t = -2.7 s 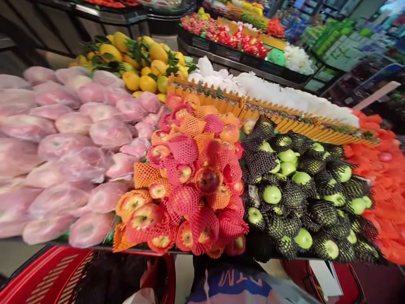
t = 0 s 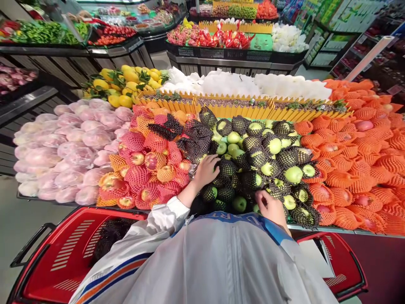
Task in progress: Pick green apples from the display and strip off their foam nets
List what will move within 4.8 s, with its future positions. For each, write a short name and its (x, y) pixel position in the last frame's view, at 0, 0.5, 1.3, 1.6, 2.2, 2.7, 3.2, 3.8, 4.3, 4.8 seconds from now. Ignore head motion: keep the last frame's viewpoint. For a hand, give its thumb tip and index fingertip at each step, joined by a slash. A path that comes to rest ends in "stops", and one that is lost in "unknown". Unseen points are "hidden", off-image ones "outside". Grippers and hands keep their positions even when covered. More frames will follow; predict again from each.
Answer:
bare green apple: (221, 148) (221, 148) (222, 147) (222, 147) (212, 145) (215, 187) (223, 200) (220, 196) (225, 193) (228, 195)
black foam net: hidden hidden hidden hidden (251, 182) (237, 192) (251, 202) (286, 200) (248, 205) (240, 208)
left hand: (218, 166)/(222, 159) (224, 165)/(232, 162) (226, 154)/(221, 141) (226, 151)/(218, 140) (206, 142)/(208, 141) (206, 177)/(219, 184) (214, 189)/(230, 197) (212, 184)/(233, 197) (218, 189)/(233, 193) (229, 203)/(233, 191)
right hand: (255, 192)/(256, 194) (251, 190)/(253, 180) (258, 193)/(258, 186) (256, 193)/(256, 186) (254, 195)/(255, 186) (247, 199)/(244, 185) (262, 198)/(258, 202) (305, 208)/(298, 194) (249, 202)/(254, 193) (231, 219)/(246, 187)

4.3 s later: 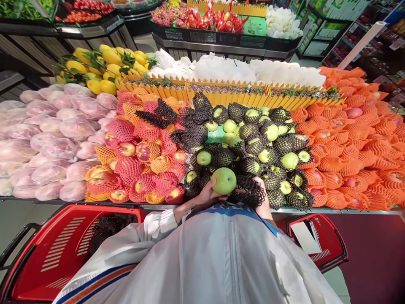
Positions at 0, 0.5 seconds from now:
black foam net: (247, 191) (240, 194)
left hand: (217, 176)/(232, 181) (229, 190)/(231, 178)
right hand: (249, 188)/(253, 179) (231, 205)/(245, 173)

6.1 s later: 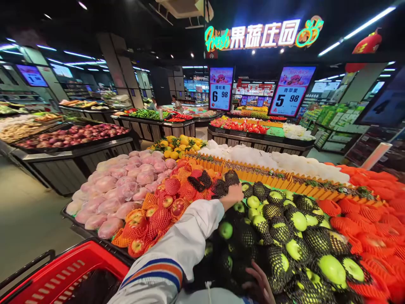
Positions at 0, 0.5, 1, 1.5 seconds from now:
green apple in black net: hidden (245, 189) (241, 180) (247, 177)
left hand: (241, 194)/(240, 188) (246, 199)/(249, 182) (243, 189)/(243, 174) (249, 185)/(249, 172)

